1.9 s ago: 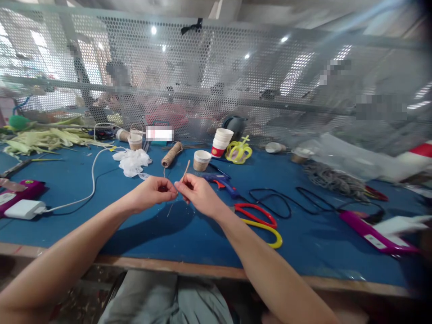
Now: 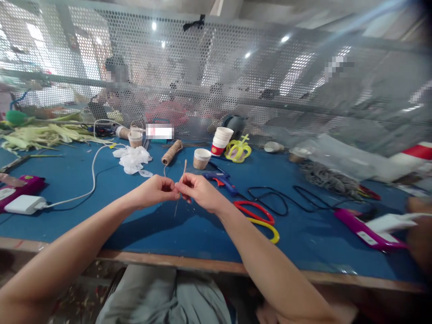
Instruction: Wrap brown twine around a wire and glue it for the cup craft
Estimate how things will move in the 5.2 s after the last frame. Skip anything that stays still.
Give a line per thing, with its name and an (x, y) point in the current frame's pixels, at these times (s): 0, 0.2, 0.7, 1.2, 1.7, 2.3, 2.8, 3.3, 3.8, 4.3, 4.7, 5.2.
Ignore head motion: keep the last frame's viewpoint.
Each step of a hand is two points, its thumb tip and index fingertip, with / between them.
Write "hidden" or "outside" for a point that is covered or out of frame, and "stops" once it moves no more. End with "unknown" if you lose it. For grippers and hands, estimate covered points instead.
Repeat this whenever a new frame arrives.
left hand: (182, 195)/(176, 198) (180, 194)/(174, 197) (180, 192)/(176, 197) (178, 194)/(174, 196) (180, 193)/(173, 196) (182, 193)/(175, 198) (184, 190)/(175, 198) (183, 185)/(176, 195) (179, 187)/(175, 192) (176, 186)/(172, 193) (178, 192)/(173, 193) (179, 191)/(175, 194)
right hand: (174, 184)/(181, 189) (174, 182)/(181, 188) (176, 179)/(181, 185) (176, 179)/(181, 186) (177, 181)/(182, 189) (176, 180)/(181, 187) (179, 179)/(185, 188) (180, 175)/(182, 185) (180, 178)/(184, 187) stops

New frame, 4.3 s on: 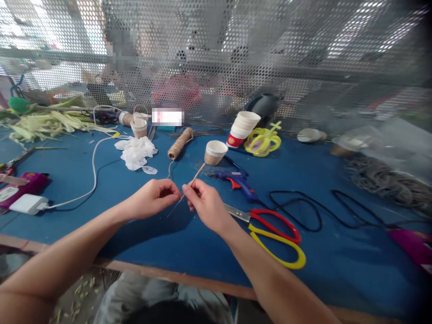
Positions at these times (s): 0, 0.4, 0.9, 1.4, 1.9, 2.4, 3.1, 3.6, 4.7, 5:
left hand: (179, 196)/(175, 202) (181, 201)/(176, 202) (182, 201)/(178, 203) (184, 203)/(178, 206) (178, 202)/(174, 205) (186, 204)/(179, 207) (189, 189)/(178, 194) (184, 195)/(181, 200) (188, 199)/(182, 200) (186, 199)/(181, 200)
right hand: (183, 186)/(187, 196) (182, 187)/(189, 198) (182, 186)/(189, 196) (180, 189)/(187, 199) (179, 190)/(187, 200) (177, 193)/(182, 197) (182, 180)/(188, 187) stops

